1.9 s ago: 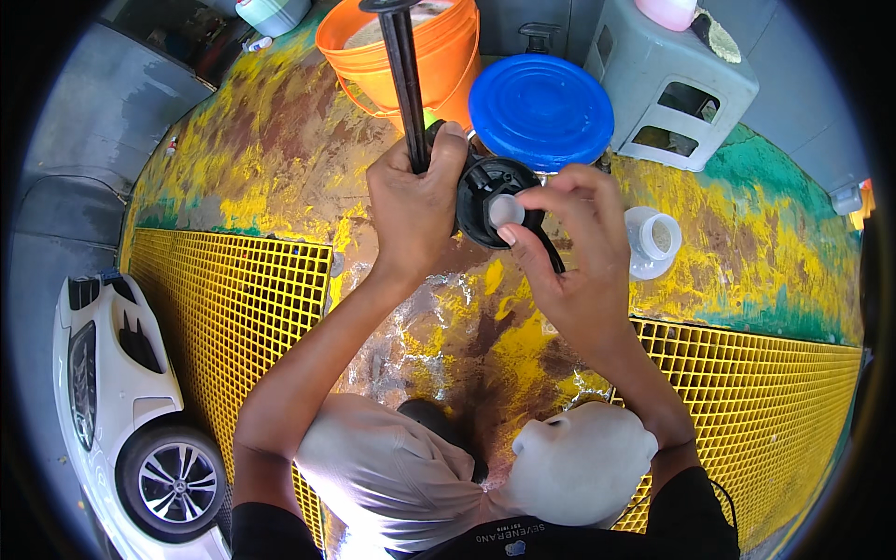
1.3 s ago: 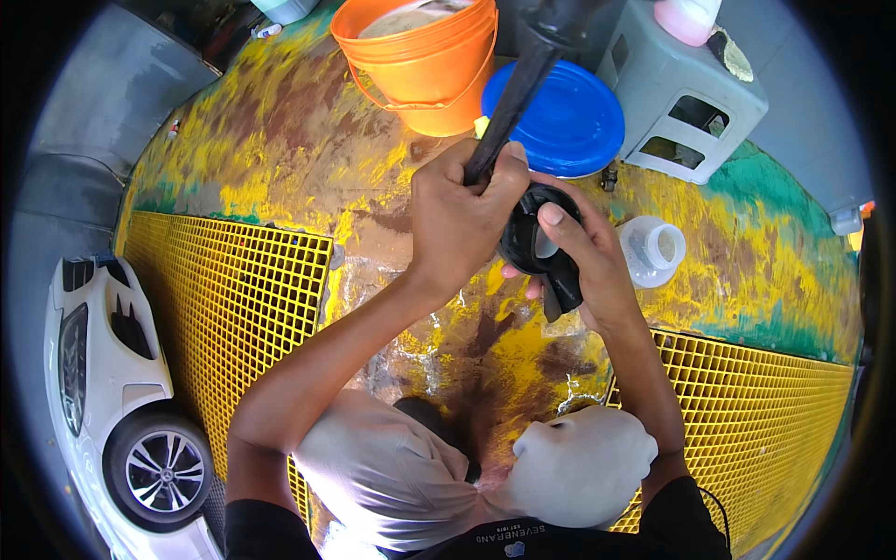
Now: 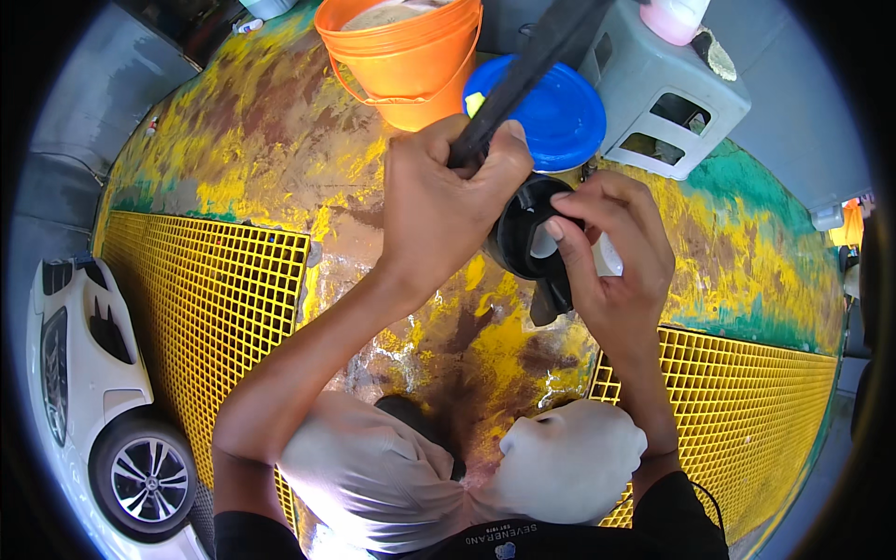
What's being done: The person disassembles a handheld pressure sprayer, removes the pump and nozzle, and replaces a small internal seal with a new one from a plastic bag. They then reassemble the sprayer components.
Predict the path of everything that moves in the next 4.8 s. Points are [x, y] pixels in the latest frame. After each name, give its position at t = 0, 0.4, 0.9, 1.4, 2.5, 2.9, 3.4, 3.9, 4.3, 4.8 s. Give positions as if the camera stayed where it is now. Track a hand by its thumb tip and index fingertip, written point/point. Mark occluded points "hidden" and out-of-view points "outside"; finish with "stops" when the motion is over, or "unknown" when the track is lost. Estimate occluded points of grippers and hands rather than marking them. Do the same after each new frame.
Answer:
black pump plunger with green knob: [501, 101] [502, 103] [489, 104] [475, 85] [478, 74] [462, 78] [403, 75] [258, 44] [255, 64] [277, 67]
black sprayer head with handle: [532, 232] [532, 232] [537, 235] [532, 230] [527, 233] [516, 232] [503, 188] [512, 202] [461, 232] [504, 274]
white pump cylinder tube: [543, 241] [527, 236] [528, 232] [530, 233] [528, 238] [516, 236] [501, 186] [514, 203] [461, 232] [507, 272]
left hand: [514, 131]/[477, 186] [518, 131]/[479, 184] [517, 131]/[482, 182] [511, 132]/[491, 173] [504, 124]/[477, 178] [491, 122]/[477, 175] [445, 91]/[454, 142] [269, 32]/[361, 62] [213, 23]/[295, 42] [220, 8]/[350, 19]
right hand: [554, 224]/[565, 192] [568, 225]/[572, 203] [574, 246]/[584, 221] [568, 250]/[585, 227] [544, 221]/[563, 188] [504, 213]/[500, 155] [518, 280]/[550, 196] [541, 264]/[548, 217] [516, 297]/[516, 237] [542, 323]/[549, 267]

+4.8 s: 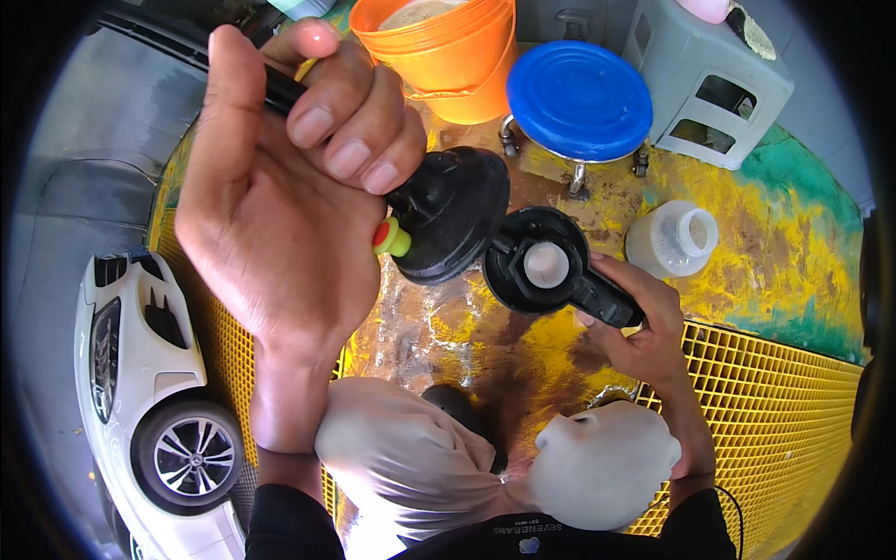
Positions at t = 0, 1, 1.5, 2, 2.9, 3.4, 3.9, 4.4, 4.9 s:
black pump plunger with green knob: [277, 90] [254, 87] [336, 63] [276, 74] [291, 55] [296, 34] [388, 39] [393, 75] [517, 153]
black sprayer head with handle: [543, 266] [516, 246] [533, 241] [509, 232] [491, 181] [488, 162] [528, 150] [522, 169] [533, 206]
white pump cylinder tube: [546, 265] [514, 242] [525, 235] [506, 228] [521, 213] [505, 205] [510, 187] [458, 248] [458, 248]
left hand: [220, 46]/[329, 39] [300, 51]/[321, 100] [373, 59]/[398, 79] [329, 63]/[356, 98] [349, 36]/[379, 70] [367, 15]/[400, 59] [516, 108]/[505, 97] [500, 167]/[504, 125] [511, 159]/[518, 131]
right hand: [582, 317]/[588, 260] [566, 296]/[563, 243] [576, 286]/[576, 236] [567, 304]/[560, 240] [531, 292]/[520, 196] [515, 278]/[505, 183] [549, 262]/[551, 166] [549, 261]/[549, 180] [567, 242]/[580, 159]

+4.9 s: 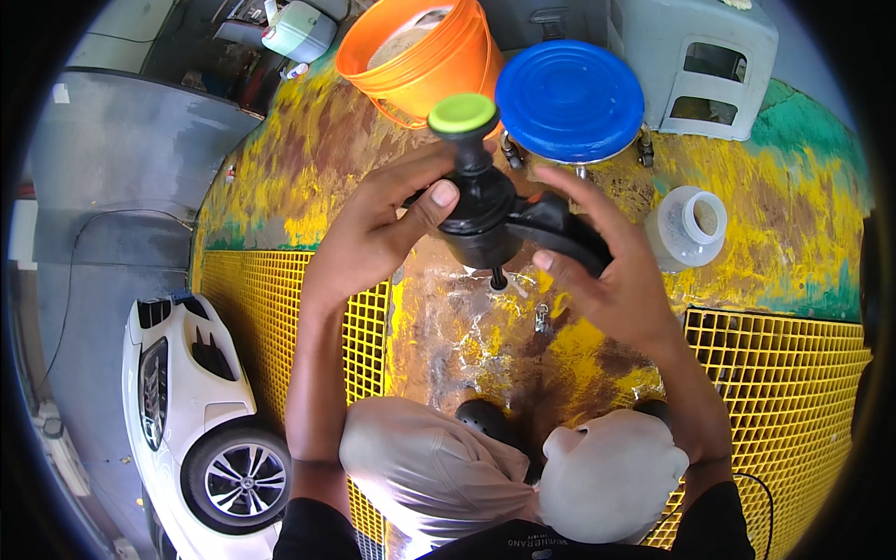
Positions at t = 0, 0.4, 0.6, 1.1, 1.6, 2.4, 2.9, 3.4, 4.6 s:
black pump plunger with green knob: [476, 179] [489, 181] [481, 183] [470, 178] [457, 207] [468, 226] [468, 223] [450, 216] [447, 246]
black sprayer head with handle: [501, 227] [503, 233] [498, 237] [488, 235] [497, 251] [499, 268] [492, 284] [482, 281] [500, 255]
small white seal ring: hidden hidden hidden hidden [547, 313] [540, 330] [512, 353] [512, 349] hidden
left hand: [465, 189]/[479, 155] [480, 211]/[451, 104] [473, 219]/[447, 114] [468, 229]/[445, 157] [466, 269]/[475, 174] [471, 272]/[487, 201] [512, 256]/[498, 219] [487, 244]/[486, 211] [477, 306]/[494, 194]
right hand: [541, 256]/[543, 171] [560, 246]/[555, 154] [561, 253]/[549, 165] [541, 250]/[535, 204] [554, 273]/[550, 206] [550, 286]/[548, 220] [552, 300]/[540, 212] [540, 295]/[530, 204] [554, 310]/[536, 246]

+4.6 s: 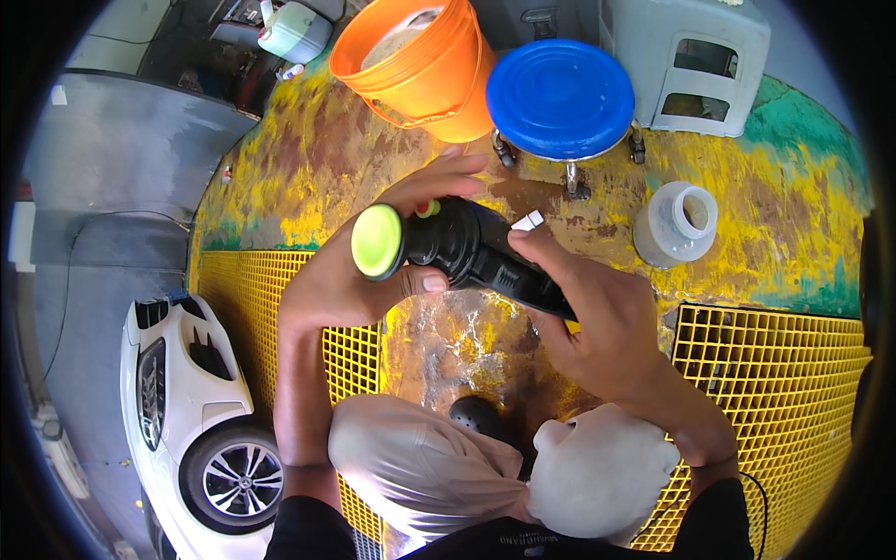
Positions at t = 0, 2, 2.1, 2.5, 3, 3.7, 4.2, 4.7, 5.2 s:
black pump plunger with green knob: [431, 241] [414, 257] [416, 255] [408, 219] [384, 213] [388, 211] [340, 240] [336, 239] [359, 238]
black sprayer head with handle: [484, 249] [479, 238] [481, 237] [488, 235] [481, 241] [474, 238] [464, 264] [455, 277] [467, 247]
left hand: [461, 298]/[477, 190] [462, 296]/[454, 200] [461, 288]/[451, 198] [420, 239]/[412, 183] [345, 216]/[373, 164] [403, 217]/[392, 179] [293, 294]/[325, 199] [271, 274]/[302, 197] [326, 277]/[345, 205]
right hand: [539, 303]/[518, 240] [552, 302]/[520, 257] [553, 302]/[522, 254] [556, 293]/[540, 237] [561, 314]/[540, 239] [541, 297]/[546, 238] [559, 324]/[541, 264] [555, 343]/[534, 275] [558, 305]/[534, 246]

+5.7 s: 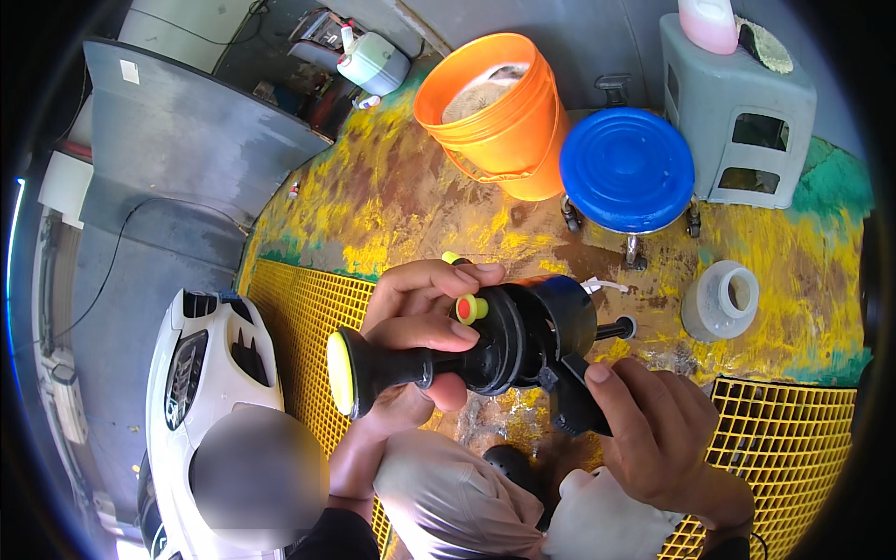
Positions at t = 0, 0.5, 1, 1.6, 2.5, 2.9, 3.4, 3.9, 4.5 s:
black pump plunger with green knob: [469, 353] [498, 327] [515, 290] [536, 278] [535, 289] [490, 331] [455, 337] [447, 332] [461, 327]
black sprayer head with handle: [549, 330] [557, 321] [556, 307] [555, 317] [539, 312] [459, 295] [416, 318] [425, 315] [431, 310]
white pump cylinder tube: [589, 286] [589, 286] [589, 286] [589, 286] [589, 286] [589, 286] [557, 306] [601, 335] [602, 320]
small white seal ring: [627, 328] [640, 317] [607, 352] [576, 381] [574, 419] [554, 402] [531, 366] [475, 356] [520, 359]
left hand: [455, 426]/[473, 338] [498, 393]/[488, 303] [536, 307]/[516, 262] [520, 316]/[483, 218] [539, 354]/[547, 271] [473, 312]/[454, 267] [420, 319]/[402, 302] [397, 311]/[416, 299] [410, 310]/[422, 289]
right hand: [611, 391]/[602, 359] [613, 385]/[602, 346] [599, 361]/[599, 310] [588, 348]/[602, 279] [582, 327]/[579, 253] [515, 227]/[517, 224] [561, 311]/[567, 299] [591, 332]/[591, 321] [595, 339]/[588, 318]

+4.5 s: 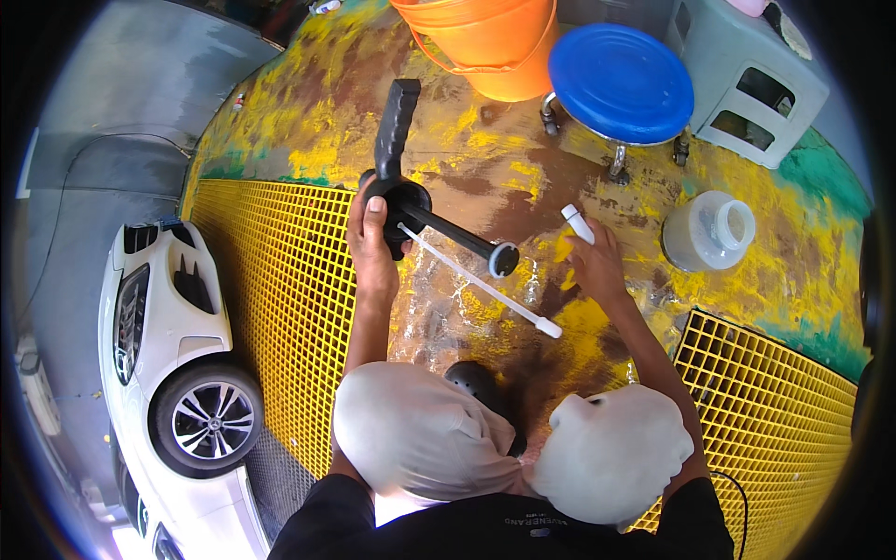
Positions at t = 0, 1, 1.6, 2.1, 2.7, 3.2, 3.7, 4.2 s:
black pump plunger with green knob: [431, 221] [444, 238] [441, 233] [452, 192] [460, 194] [476, 209] [459, 196] [489, 222]
black sprayer head with handle: [396, 200] [383, 197] [382, 195] [394, 167] [394, 170] [401, 174] [405, 173] [449, 205]
small white seal ring: [500, 260] [540, 310] [543, 296] [559, 251] [582, 254] [588, 276] [568, 248] [571, 256]
left hand: [372, 198]/[384, 177] [390, 204]/[361, 168] [390, 204]/[356, 168] [427, 177]/[381, 138] [426, 183]/[372, 133] [419, 184]/[379, 143] [433, 190]/[386, 144] [472, 206]/[435, 190]
right hand: [572, 250]/[566, 226] [538, 329]/[545, 290] [541, 314]/[555, 282] [552, 265]/[560, 236] [577, 267]/[579, 236] [593, 295]/[586, 260] [575, 255]/[580, 242] [575, 260]/[575, 255]

